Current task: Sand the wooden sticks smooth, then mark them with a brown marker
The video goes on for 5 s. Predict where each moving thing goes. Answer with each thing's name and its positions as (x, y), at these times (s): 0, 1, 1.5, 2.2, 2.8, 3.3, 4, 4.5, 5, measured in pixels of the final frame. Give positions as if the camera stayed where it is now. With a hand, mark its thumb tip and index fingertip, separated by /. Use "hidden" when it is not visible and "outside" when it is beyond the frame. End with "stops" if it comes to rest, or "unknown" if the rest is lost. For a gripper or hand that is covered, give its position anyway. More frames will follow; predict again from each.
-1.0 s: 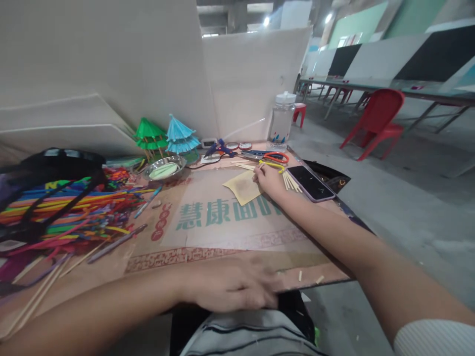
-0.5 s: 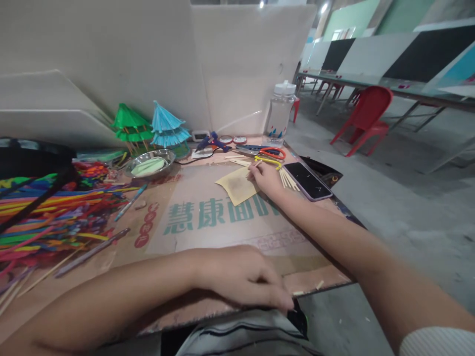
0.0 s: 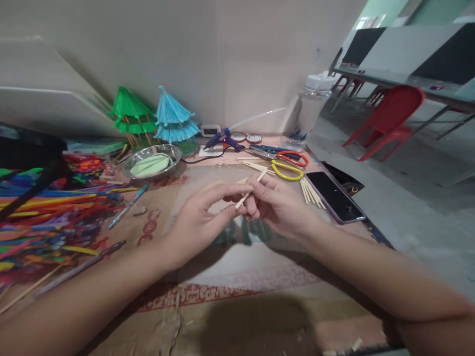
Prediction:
wooden stick: (251, 189) (232, 196) (224, 185) (191, 155) (186, 155) (188, 156) (193, 161) stops
yellow-handled scissors: (281, 166) (281, 166) (281, 166) (281, 158) (262, 198) (256, 209) (258, 207) stops
left hand: (246, 206)/(255, 194) (229, 187)/(226, 197) (221, 181)/(225, 188) (186, 161)/(194, 163) (182, 165)/(181, 167) (184, 164)/(185, 167) (183, 173)/(185, 169) (183, 174)/(184, 172) (185, 174)/(187, 172)
right hand: (251, 180)/(251, 195) (240, 206)/(231, 195) (243, 195)/(231, 199) (277, 161)/(279, 147) (239, 213)/(235, 189) (239, 226)/(226, 202) (228, 223)/(231, 203) stops

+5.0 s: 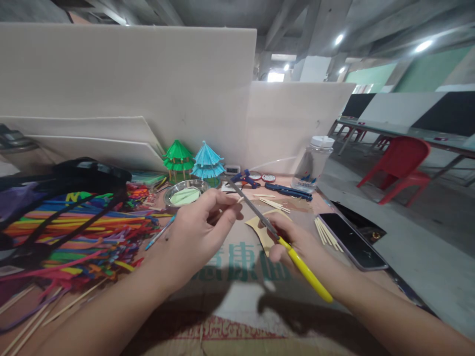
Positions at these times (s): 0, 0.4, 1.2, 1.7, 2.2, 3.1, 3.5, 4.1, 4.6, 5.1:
wooden stick: (239, 201) (238, 200) (239, 200) (238, 200) (239, 201) (238, 199) (231, 196) (230, 196) (225, 212) (243, 228)
yellow-handled scissors: (281, 240) (279, 241) (282, 242) (282, 242) (282, 242) (281, 242) (284, 236) (284, 220) (292, 199) (288, 196)
left hand: (233, 210)/(233, 208) (236, 205)/(235, 206) (234, 206)/(233, 206) (232, 209)/(235, 205) (233, 212)/(237, 208) (234, 207)/(234, 204) (227, 195)/(232, 201) (232, 197)/(230, 199) (232, 197)/(235, 193) (248, 200)/(239, 207)
right hand: (257, 254)/(256, 233) (257, 247)/(264, 239) (264, 257)/(255, 234) (262, 258)/(256, 236) (260, 257)/(260, 240) (261, 254)/(259, 240) (262, 249)/(260, 228) (264, 227)/(268, 214) (291, 198)/(290, 189) (284, 199)/(282, 184)

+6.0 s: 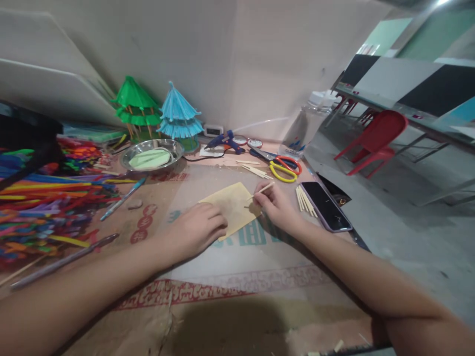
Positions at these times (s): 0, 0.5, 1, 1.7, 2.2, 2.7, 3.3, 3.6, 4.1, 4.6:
wooden stick: (263, 190) (253, 198) (254, 199) (255, 199) (256, 197) (263, 182) (221, 187) (232, 202) (232, 202) (226, 180)
yellow sandpaper sheet: (232, 207) (228, 204) (229, 204) (229, 204) (230, 203) (232, 205) (213, 233) stops
left hand: (227, 230)/(227, 229) (227, 228)/(233, 222) (226, 229)/(234, 222) (226, 229)/(234, 223) (226, 230)/(233, 223) (228, 226)/(233, 214) (246, 192)/(231, 204) (235, 181)/(245, 180) (243, 182)/(250, 195) (205, 147)/(216, 164)
right hand: (255, 193)/(256, 194) (247, 204)/(246, 211) (250, 203)/(247, 210) (250, 203)/(248, 210) (252, 205)/(248, 210) (259, 176)/(259, 184) (230, 212)/(227, 225) (232, 223)/(208, 231) (225, 223)/(214, 236) (226, 199)/(220, 199)

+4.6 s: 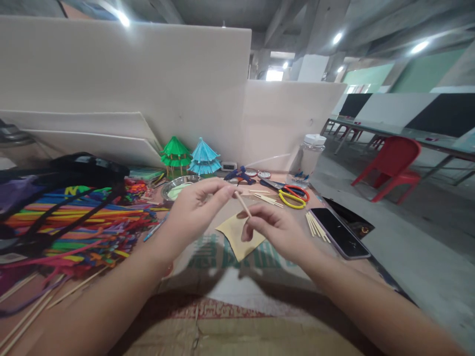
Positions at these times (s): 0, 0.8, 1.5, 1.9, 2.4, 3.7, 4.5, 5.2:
yellow sandpaper sheet: (239, 235) (244, 228) (168, 157) (160, 155) (184, 189) hidden (183, 190) (183, 190)
clear case of colored markers: hidden hidden hidden hidden hidden hidden (134, 136) (266, 227)
left hand: (232, 185)/(238, 195) (230, 219)/(239, 201) (153, 157)/(148, 149) (140, 150)/(143, 150) (173, 177)/(170, 174) (115, 185)/(112, 183) (114, 182)/(109, 180) (213, 219)/(213, 208)
right hand: (245, 218)/(240, 219) (279, 207)/(277, 204) (211, 208)/(208, 203) (195, 195)/(185, 191) (218, 226)/(217, 230) unknown

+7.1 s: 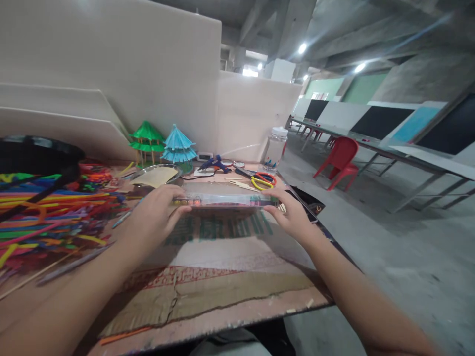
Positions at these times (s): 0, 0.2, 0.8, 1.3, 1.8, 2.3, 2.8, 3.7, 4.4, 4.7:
clear case of colored markers: (226, 202) (228, 204) (220, 207) (218, 204) (238, 210) stops
brown marker: hidden hidden hidden hidden (196, 185) (196, 185) (196, 185) (202, 185) (206, 164) (180, 177)
left hand: (190, 205)/(187, 197) (191, 208)/(188, 201) (188, 209)/(187, 204) (192, 211)/(189, 212) (206, 264)/(196, 251) (202, 178)/(202, 165) (201, 184)/(199, 169) (204, 187)/(200, 172) (196, 157)/(199, 157) (187, 173)/(189, 166)
right hand: (266, 206)/(264, 196) (264, 208)/(264, 198) (250, 214)/(245, 206) (238, 202)/(241, 208) (250, 162)/(248, 164) (258, 167)/(251, 164) (269, 179)/(263, 175) (270, 178)/(261, 173) (269, 179)/(262, 176) (282, 170)/(265, 172)

